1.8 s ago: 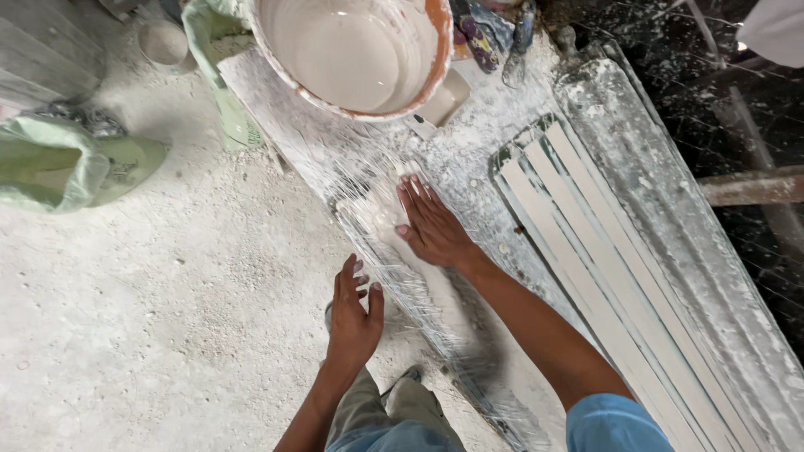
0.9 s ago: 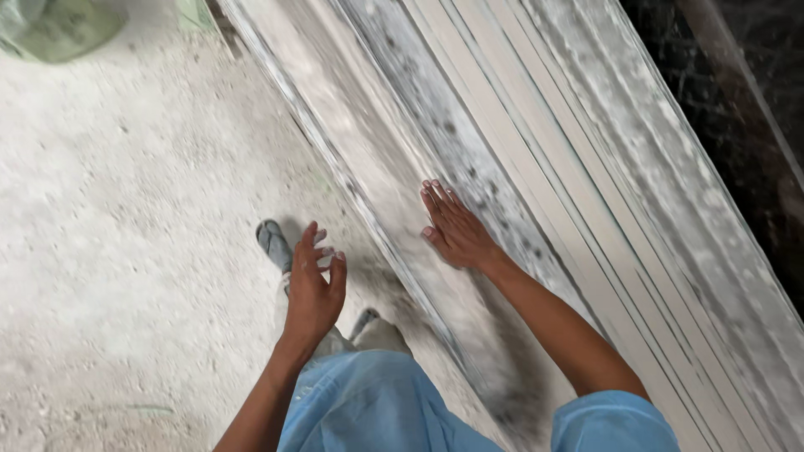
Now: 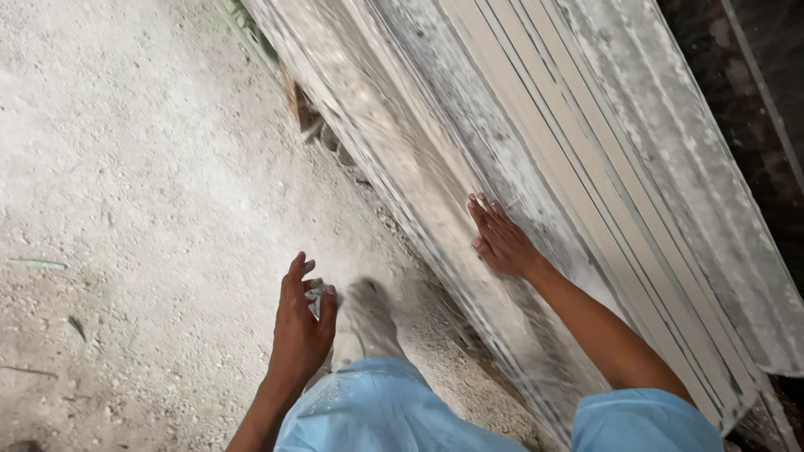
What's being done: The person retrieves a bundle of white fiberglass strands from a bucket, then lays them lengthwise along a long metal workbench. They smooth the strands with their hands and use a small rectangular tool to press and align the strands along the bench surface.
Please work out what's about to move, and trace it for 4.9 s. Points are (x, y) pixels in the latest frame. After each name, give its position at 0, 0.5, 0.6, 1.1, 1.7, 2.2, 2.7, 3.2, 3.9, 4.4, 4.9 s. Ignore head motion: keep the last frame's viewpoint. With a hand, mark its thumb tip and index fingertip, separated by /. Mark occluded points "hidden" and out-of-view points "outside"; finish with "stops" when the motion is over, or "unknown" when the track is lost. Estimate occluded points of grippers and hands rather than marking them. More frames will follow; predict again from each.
left hand: (330, 289)/(300, 252) (473, 433)/(444, 402) outside/(476, 430) outside outside outside outside outside outside outside (472, 422)/(442, 387)
right hand: (474, 239)/(470, 201) (564, 372)/(558, 335) (579, 399)/(573, 361) outside/(619, 427) outside/(609, 432) outside/(620, 450) outside/(628, 449) (570, 433)/(587, 403) (577, 436)/(592, 401) (511, 357)/(532, 319) (483, 294)/(498, 254)

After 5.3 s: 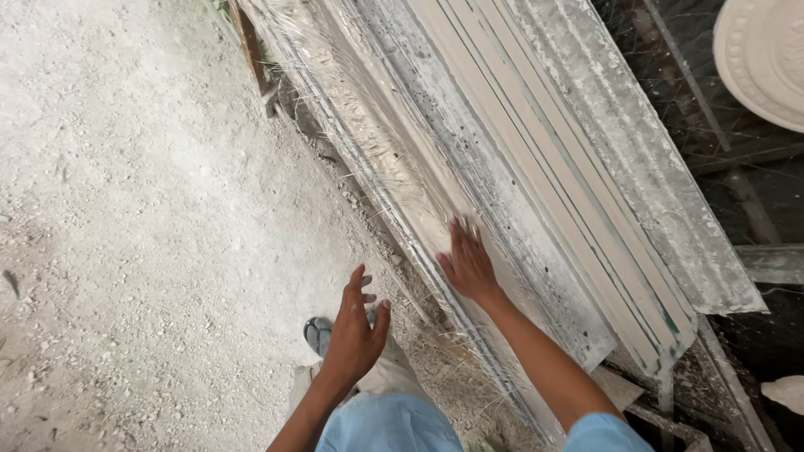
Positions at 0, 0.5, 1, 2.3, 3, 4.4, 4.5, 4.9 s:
left hand: (386, 305)/(358, 267) (379, 301)/(351, 267) (392, 291)/(363, 255) (378, 264)/(345, 235) (347, 216)/(317, 191) (273, 120)/(239, 95) stops
right hand: (436, 252)/(454, 217) (429, 272)/(432, 235) (410, 224)/(420, 188) (423, 233)/(441, 200) (317, 81)/(332, 38) (294, 67)/(298, 32) (291, 66)/(293, 31) (284, 53)/(273, 22)

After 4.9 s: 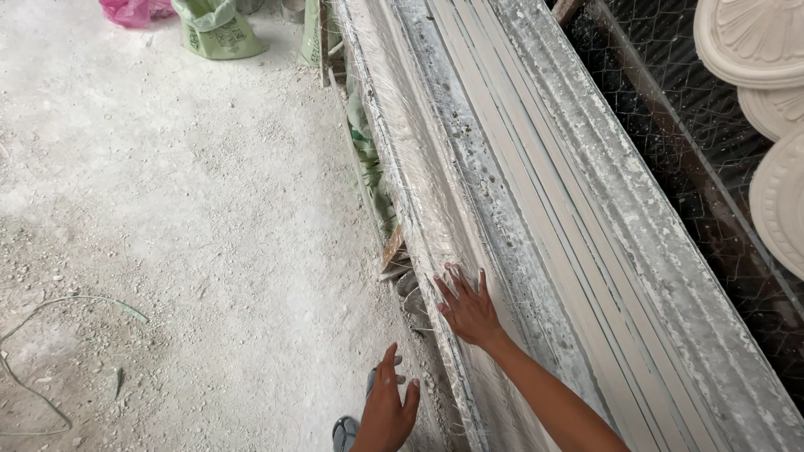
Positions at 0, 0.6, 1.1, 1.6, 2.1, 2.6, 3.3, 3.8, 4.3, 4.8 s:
left hand: (415, 383)/(391, 345) (412, 377)/(389, 340) (389, 369)/(365, 340) (417, 335)/(393, 302) (405, 286)/(387, 256) (368, 232)/(352, 206) (361, 204)/(346, 180) (351, 168)/(334, 147) (352, 149)/(336, 130) (333, 157)/(315, 138)
right hand: (436, 306)/(434, 276) (448, 278)/(469, 252) (422, 210)/(438, 186) (440, 259)/(462, 236) (417, 202)/(432, 179) (410, 163)/(423, 144) (403, 153)/(426, 132) (379, 84)/(396, 67) (397, 148)/(411, 127) (369, 100)/(380, 80)

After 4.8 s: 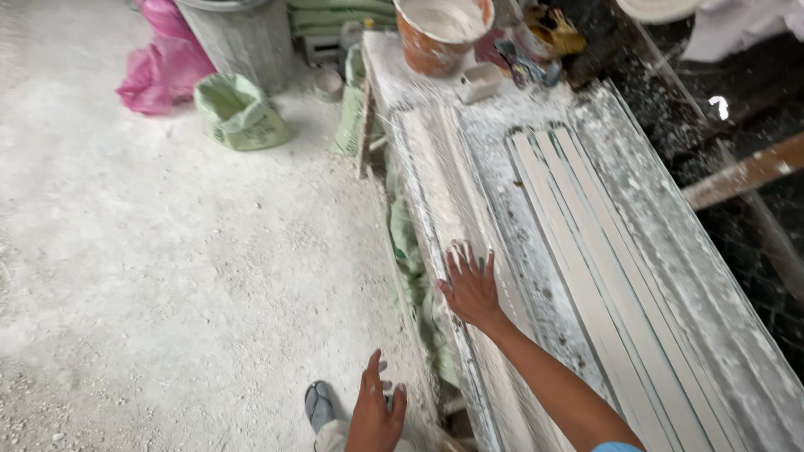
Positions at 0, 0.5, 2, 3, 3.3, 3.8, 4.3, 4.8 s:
white fiberglass strands: (475, 282) (475, 282) (475, 282) (475, 282) (475, 282) (475, 282) (475, 345) (475, 352)
left hand: (402, 387)/(376, 350) (399, 379)/(371, 346) (369, 256)/(352, 231) (386, 179)/(374, 154) (393, 169)/(384, 148) (391, 138)/(392, 119) (424, 139)/(439, 124) (446, 143)/(455, 149)
right hand: (439, 280)/(451, 250) (441, 267)/(450, 237) (433, 192)/(451, 170) (407, 168)/(419, 147) (412, 171)/(429, 156) (408, 160)/(425, 148) (480, 129)/(461, 145) (433, 164)/(449, 165)

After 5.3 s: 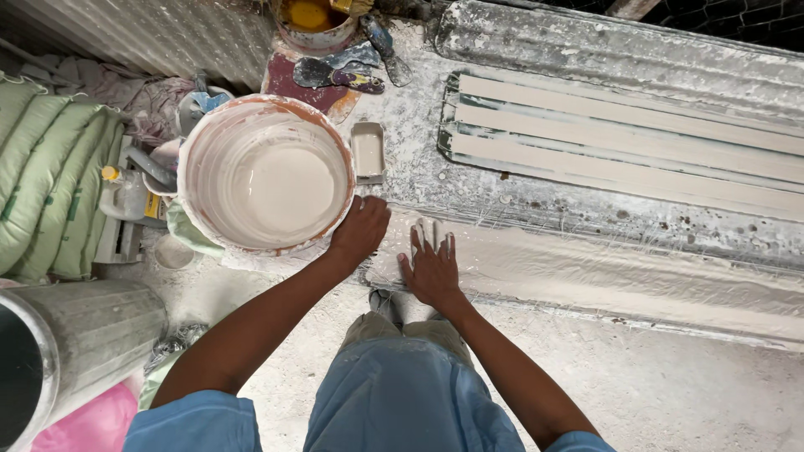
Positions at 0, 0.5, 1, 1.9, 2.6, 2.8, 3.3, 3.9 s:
white fiberglass strands: (565, 270) (574, 272) (625, 281) (679, 296) outside outside outside outside
left hand: (368, 225)/(377, 209) (379, 218)/(428, 208) (503, 233)/(560, 230) (737, 254)/(795, 261) outside outside outside outside
right hand: (400, 257)/(415, 227) (457, 251)/(485, 231) (554, 258)/(587, 250) (760, 302)/(779, 289) outside outside outside outside

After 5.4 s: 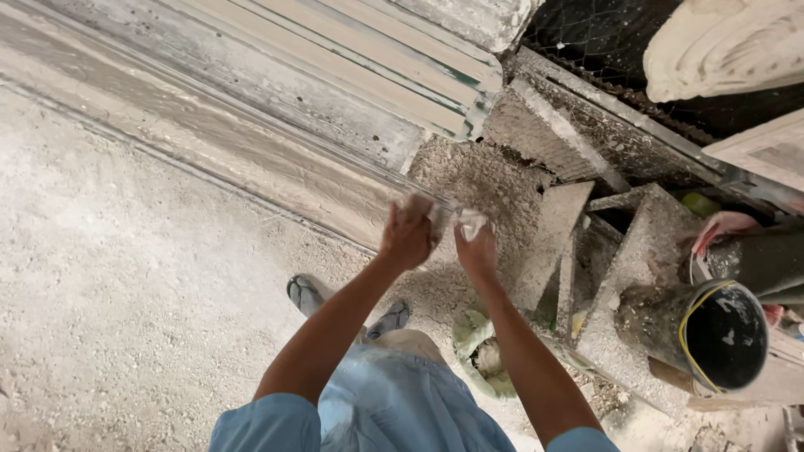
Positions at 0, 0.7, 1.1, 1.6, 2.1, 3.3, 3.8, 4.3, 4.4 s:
white fiberglass strands: (245, 151) (263, 155) (260, 155) (247, 148) (242, 146) (247, 155) (258, 160) stops
left hand: (434, 236)/(426, 222) (458, 240)/(456, 234) (424, 229)/(425, 224) (357, 191)/(342, 185) (418, 262)/(419, 237) (378, 266)/(374, 244) (410, 300)/(409, 281) (394, 279)/(388, 263) (390, 276)/(385, 262)
right hand: (451, 214)/(467, 213) (467, 239)/(458, 238) (460, 240)/(468, 232) (428, 236)/(430, 225) (438, 232)/(457, 225) (407, 246)/(416, 209) (429, 251)/(435, 225) (404, 267)/(410, 224) (397, 265)/(401, 219)

